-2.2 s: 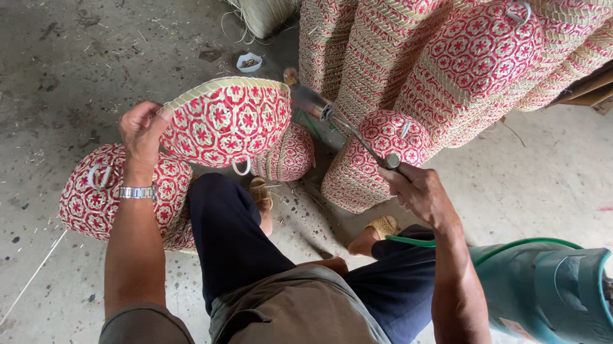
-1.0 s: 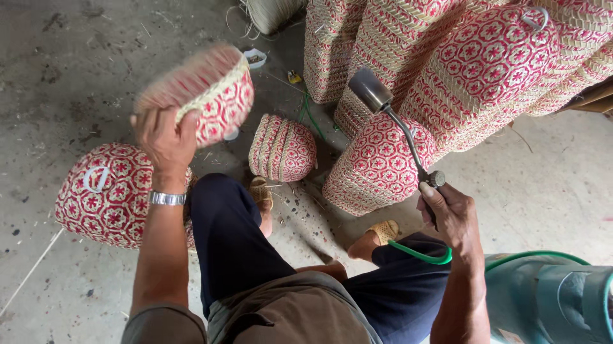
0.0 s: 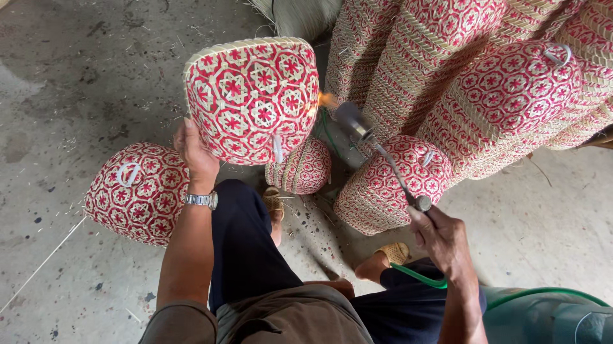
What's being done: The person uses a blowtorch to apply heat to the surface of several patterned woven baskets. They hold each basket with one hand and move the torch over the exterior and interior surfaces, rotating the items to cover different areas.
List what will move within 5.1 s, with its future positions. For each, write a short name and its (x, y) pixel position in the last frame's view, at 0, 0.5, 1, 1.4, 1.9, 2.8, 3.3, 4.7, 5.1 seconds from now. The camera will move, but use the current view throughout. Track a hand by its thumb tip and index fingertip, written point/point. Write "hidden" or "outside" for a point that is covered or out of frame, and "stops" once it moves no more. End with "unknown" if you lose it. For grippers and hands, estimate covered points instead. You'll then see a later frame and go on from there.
gas blowtorch with green hose: (379, 150) (367, 156) (359, 161) (360, 162) (363, 151) (358, 156) (354, 154) (380, 124) (346, 138)
red patterned woven basket with white loop: (252, 100) (244, 114) (236, 98) (239, 90) (243, 87) (261, 84) (261, 87) (282, 103) (285, 99)
left hand: (185, 122)/(203, 118) (191, 129)/(208, 114) (194, 128)/(211, 112) (202, 125)/(220, 110) (206, 122)/(222, 110) (228, 116)/(244, 103) (224, 118)/(236, 101) (236, 128)/(246, 127) (265, 119)/(274, 115)
right hand: (412, 215)/(413, 230) (406, 206)/(409, 223) (393, 209)/(396, 223) (387, 213)/(392, 226) (389, 200)/(393, 213) (376, 208)/(376, 209) (386, 197)/(391, 211) (408, 167)/(409, 180) (383, 182)/(385, 180)

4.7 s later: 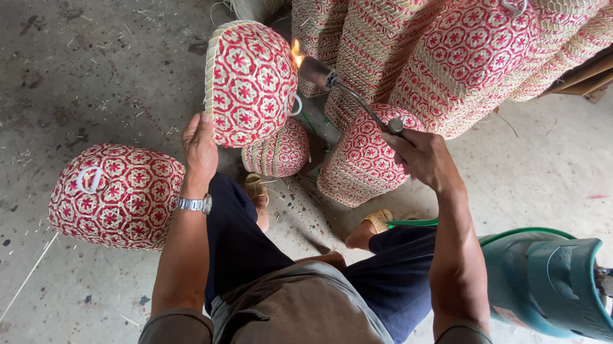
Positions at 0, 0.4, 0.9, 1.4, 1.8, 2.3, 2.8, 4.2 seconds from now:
gas blowtorch with green hose: (354, 96) (320, 115) (339, 150) (382, 109) (370, 63) (346, 65) (355, 76) (307, 129)
red patterned woven basket with white loop: (250, 83) (252, 79) (240, 82) (253, 78) (260, 94) (293, 129) (312, 163) (289, 123)
left hand: (204, 116)/(214, 114) (234, 103)/(243, 98) (198, 97)/(212, 87) (196, 92)/(210, 87) (283, 138)/(281, 137) (339, 172)/(334, 159) (279, 192)/(278, 178) (268, 159)/(260, 141)
right hand: (388, 138)/(389, 150) (364, 156)/(365, 154) (369, 180)/(372, 178) (407, 160)/(407, 180) (358, 135)/(371, 149) (342, 124)/(353, 127) (358, 136)/(373, 141) (323, 173)/(330, 158)

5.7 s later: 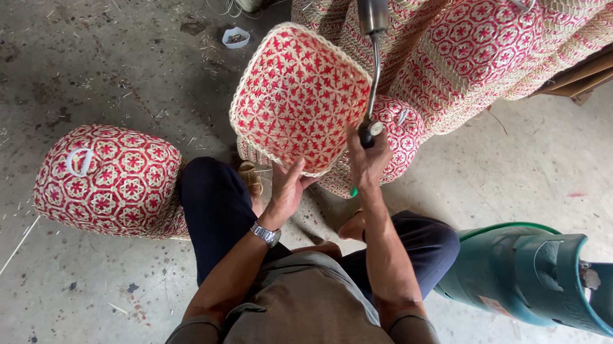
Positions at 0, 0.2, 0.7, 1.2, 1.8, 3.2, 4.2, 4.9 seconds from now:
gas blowtorch with green hose: (376, 69) (383, 63) (365, 72) (295, 136) (312, 126) (321, 139) (346, 119) (342, 152)
red patterned woven basket with white loop: (301, 98) (315, 119) (310, 142) (288, 118) (274, 107) (256, 95) (276, 115) (244, 85)
left hand: (300, 164)/(287, 142) (269, 163)/(263, 145) (276, 173)/(281, 163) (268, 158)/(258, 142) (265, 156)/(251, 140) (262, 153)/(234, 134) (245, 138)/(241, 127) (232, 131)/(222, 121)
right hand: (349, 127)/(358, 130) (373, 117)/(384, 121) (369, 126)/(384, 126) (328, 180)/(333, 169) (330, 169)/(337, 167) (344, 179)/(352, 175) (364, 169)/(373, 173) (367, 197)/(370, 191)

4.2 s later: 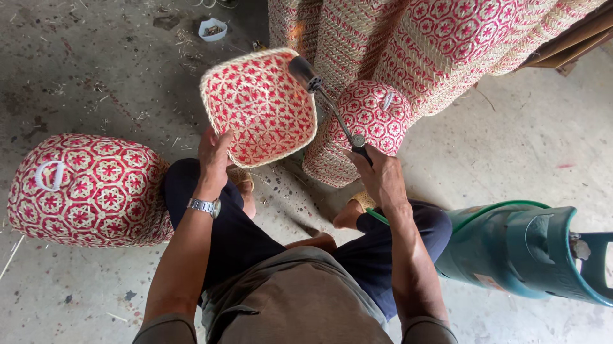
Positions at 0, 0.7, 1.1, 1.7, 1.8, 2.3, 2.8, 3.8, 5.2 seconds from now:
gas blowtorch with green hose: (329, 105) (328, 139) (317, 105) (379, 72) (383, 73) (376, 53) (352, 73) (385, 66) (360, 83)
red patterned woven basket with white loop: (259, 107) (225, 78) (256, 90) (290, 101) (296, 101) (310, 117) (288, 125) (294, 115) hidden
left hand: (229, 132)/(224, 121) (214, 126)/(204, 116) (236, 132)/(227, 118) (272, 151)/(268, 135) (280, 156)/(275, 138) (249, 155)/(263, 142) (241, 147)/(243, 132) (258, 162)/(264, 146) unknown
right hand: (351, 155)/(360, 159) (356, 183)/(358, 177) (341, 158)/(347, 157) (347, 137)/(358, 146) (344, 135)/(356, 144) (362, 120)/(375, 128) (368, 137)/(375, 137) (356, 127)/(363, 135) (347, 148)/(356, 160)

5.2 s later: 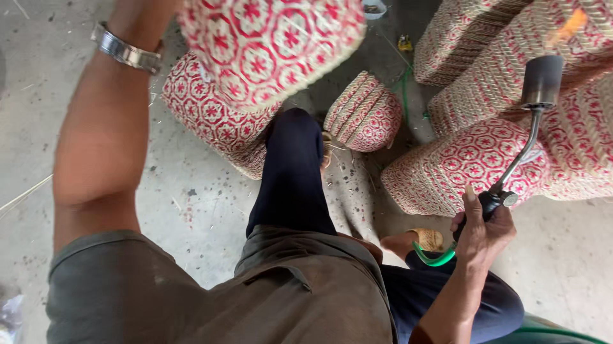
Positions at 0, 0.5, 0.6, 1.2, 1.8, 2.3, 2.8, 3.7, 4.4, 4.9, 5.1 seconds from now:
gas blowtorch with green hose: (532, 134) (514, 129) (510, 126) (499, 127) (476, 121) (464, 121) (460, 122) (464, 114) (445, 109) (440, 107) (441, 105)
red patterned woven basket with white loop: hidden (223, 71) (220, 72) (216, 78) (219, 79) (221, 83) (219, 88) (225, 76) stops
red patterned woven basket with white loop: hidden hidden hidden hidden hidden hidden hidden (348, 95) (340, 106) (345, 119) (345, 119)
short nested stack of red patterned baskets: (364, 113) (364, 113) (364, 113) (364, 113) (364, 113) (364, 113) (364, 113) (370, 107) (364, 119) (372, 125) (372, 127)
right hand: (469, 189)/(470, 206) (457, 185)/(460, 198) (455, 185)/(458, 198) (448, 186)/(452, 196) (436, 181)/(439, 189) (425, 180)/(430, 188) (422, 182)/(427, 188) (434, 166)/(439, 175) (431, 160)/(435, 164) (426, 156)/(434, 166) (428, 155)/(437, 161)

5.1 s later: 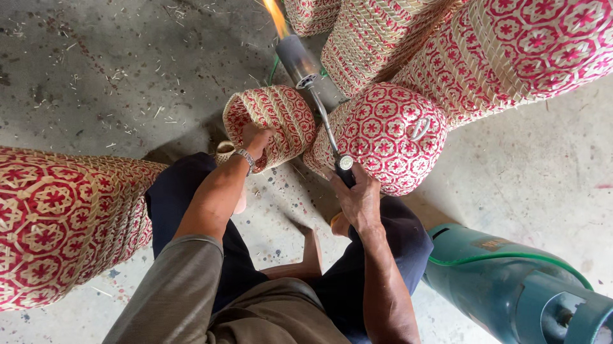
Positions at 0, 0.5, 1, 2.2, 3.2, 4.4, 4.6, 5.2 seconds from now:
gas blowtorch with green hose: (321, 109) (321, 111) (343, 130) (389, 172) (412, 169) (384, 177) (364, 186) (359, 179)
red patterned woven basket with white loop: (249, 129) (221, 116) (186, 59) (207, 115) (190, 88) (197, 51) (202, 40) (217, 40)
left hand: (274, 128)/(269, 132) (255, 116)/(249, 120) (210, 93)/(193, 67) (153, 156)/(136, 112) (55, 101)/(84, 65) (133, 102)/(160, 76) (138, 102)/(162, 72) (157, 107)/(185, 73)
right hand: (328, 173)/(340, 173) (329, 174)/(343, 179) (358, 186)/(360, 183) (421, 249)/(423, 243) (439, 256)/(437, 248) (411, 255)/(407, 247) (399, 259)/(398, 244) (374, 247)/(378, 247)

